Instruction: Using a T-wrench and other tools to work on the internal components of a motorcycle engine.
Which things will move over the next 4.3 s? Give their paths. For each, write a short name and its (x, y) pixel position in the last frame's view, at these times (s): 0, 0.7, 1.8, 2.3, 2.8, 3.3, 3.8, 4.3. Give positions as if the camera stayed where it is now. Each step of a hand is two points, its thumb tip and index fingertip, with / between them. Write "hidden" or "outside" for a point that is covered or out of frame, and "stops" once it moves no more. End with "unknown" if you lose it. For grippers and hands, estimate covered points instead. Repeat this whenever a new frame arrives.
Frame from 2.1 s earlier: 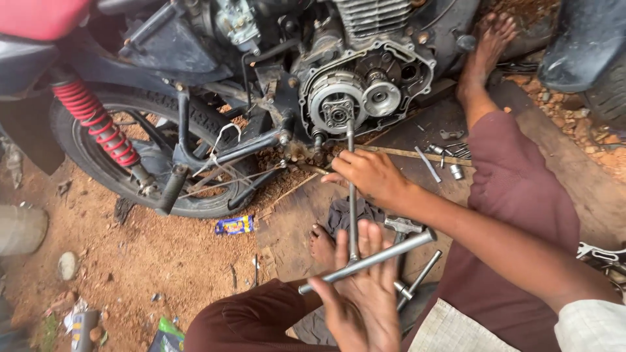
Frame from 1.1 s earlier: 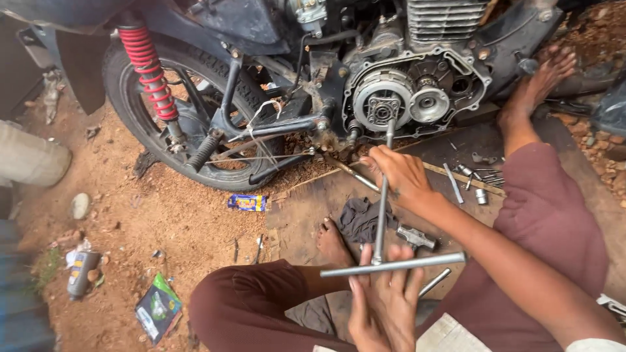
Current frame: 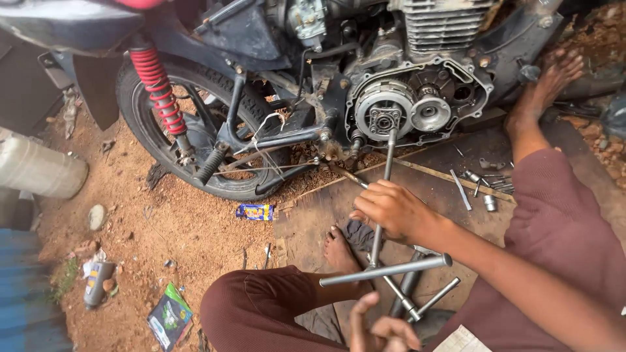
long steel T-handle socket wrench: (381, 217) (389, 217) (391, 216) (381, 221) (395, 225) (441, 242) (461, 221) (470, 216)
left hand: (406, 324)/(381, 298) (341, 259)/(359, 256) (375, 242)/(393, 231) (360, 282)/(364, 259) (371, 283)/(381, 252) (399, 237)/(433, 205) (464, 217)/(446, 199) (471, 216)/(454, 188)
right hand: (356, 219)/(370, 212) (362, 212)/(374, 209) (365, 206)/(378, 202) (356, 207)/(371, 202) (512, 100)/(541, 81) (589, 62)/(613, 49) (583, 58)/(610, 35) (602, 61)/outside

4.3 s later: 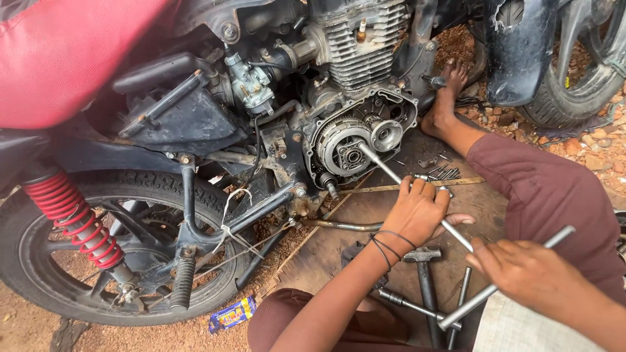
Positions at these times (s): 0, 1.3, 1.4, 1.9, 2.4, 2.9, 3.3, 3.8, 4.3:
long steel T-handle socket wrench: (440, 220) (434, 218) (429, 218) (433, 224) (429, 217) (432, 222) (422, 219) (418, 220) (413, 217)
left hand: (467, 219)/(438, 201) (431, 198)/(438, 182) (432, 198)/(440, 183) (431, 199)/(439, 187) (429, 199)/(435, 188) (427, 198)/(438, 187) (424, 197)/(430, 188) (424, 204)/(432, 187) (420, 201)/(422, 190)
right hand: (459, 79)/(470, 64) (444, 80)/(459, 71) (439, 83)/(463, 76) (432, 84)/(465, 81) (412, 97)/(448, 81) (416, 90)/(453, 80) (436, 219)/(436, 210) (460, 244)/(422, 248) (442, 252)/(425, 244)

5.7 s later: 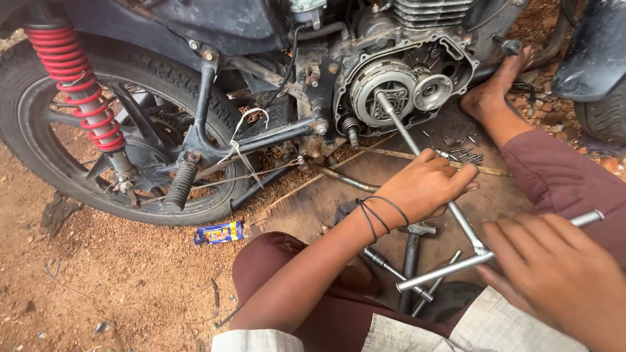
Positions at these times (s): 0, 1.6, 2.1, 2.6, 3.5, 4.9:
long steel T-handle socket wrench: (445, 196) (434, 184) (422, 199) (409, 215) (438, 222) (437, 240)
left hand: (465, 196)/(461, 182) (436, 217)/(436, 163) unknown
right hand: (484, 246)/(501, 220) (472, 226)/(489, 199) unknown

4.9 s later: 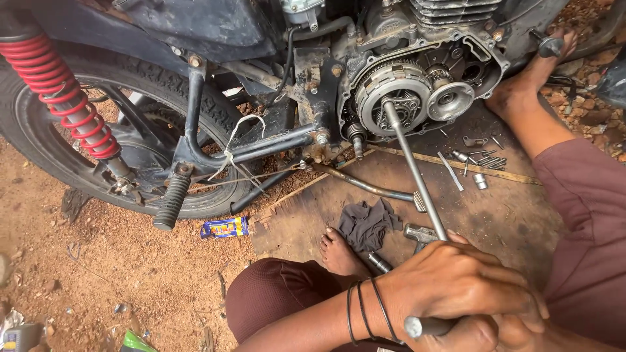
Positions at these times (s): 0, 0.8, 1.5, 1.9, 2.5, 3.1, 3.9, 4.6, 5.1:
long steel T-handle socket wrench: (437, 223) (417, 194) (435, 217) (435, 226) (432, 235) (428, 227) (426, 232) (411, 236) (412, 232)
left hand: (494, 329)/(519, 319) (503, 304)/(477, 250) (444, 236)/(435, 221) (434, 230)/(438, 218) (455, 254)/(442, 238) (460, 247)/(447, 229) (434, 226)/(439, 212) (420, 225)/(437, 211) (436, 235)/(449, 225)
right hand: (561, 25)/(555, 33) (546, 42)/(570, 33) (539, 22)/(553, 22) (453, 286)/(450, 273) (487, 270)/(446, 274) (430, 286)/(450, 256) (457, 287)/(473, 255) outside (412, 309)/(398, 312)

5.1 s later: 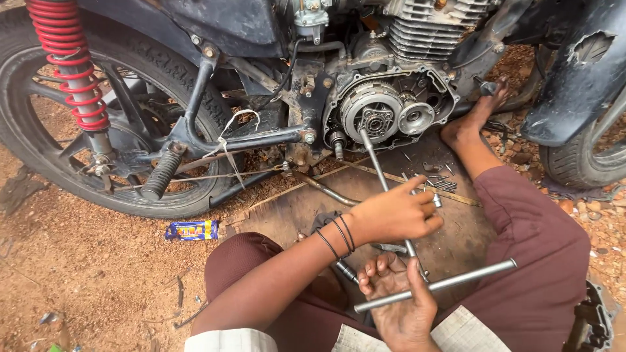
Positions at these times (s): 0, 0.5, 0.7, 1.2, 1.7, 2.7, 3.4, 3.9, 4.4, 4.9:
long steel T-handle socket wrench: (399, 220) (406, 220) (409, 220) (406, 222) (407, 207) (402, 220) (409, 224) (406, 225) (403, 217) (396, 222)
left hand: (418, 224)/(429, 215) (424, 230)/(420, 227) (426, 229)/(422, 224) (420, 224)/(414, 222) (418, 227)/(420, 216) (408, 217)/(409, 212) (405, 219)/(409, 212) (405, 215)/(403, 212) (402, 212)/(407, 209) (399, 212)/(407, 206)
right hand: (398, 282)/(384, 289) (486, 275)/(518, 225) (454, 267)/(461, 217) (320, 289)/(319, 310) (443, 210)/(440, 255) (433, 252)/(411, 235) (416, 279)/(454, 277) (444, 257)/(404, 241) (419, 267)/(430, 255) (408, 249)/(381, 245)

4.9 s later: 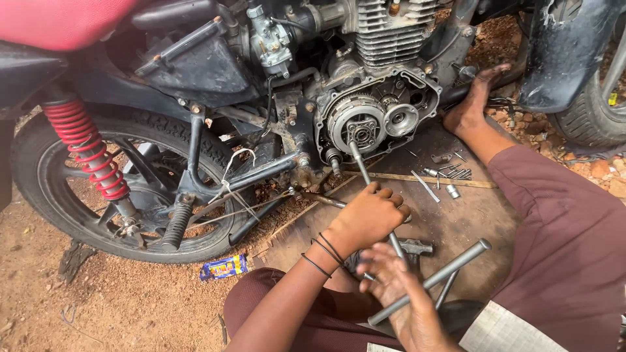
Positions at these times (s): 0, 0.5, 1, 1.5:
long steel T-handle socket wrench: (391, 232) (398, 227) (393, 231) (406, 227)
left hand: (395, 221)/(402, 212) (399, 220)/(403, 213) (400, 223)/(402, 218) (411, 218)/(410, 211)
right hand: (403, 258)/(378, 258) (453, 268)/(438, 240) (406, 271)/(377, 262) (430, 274)/(454, 264)

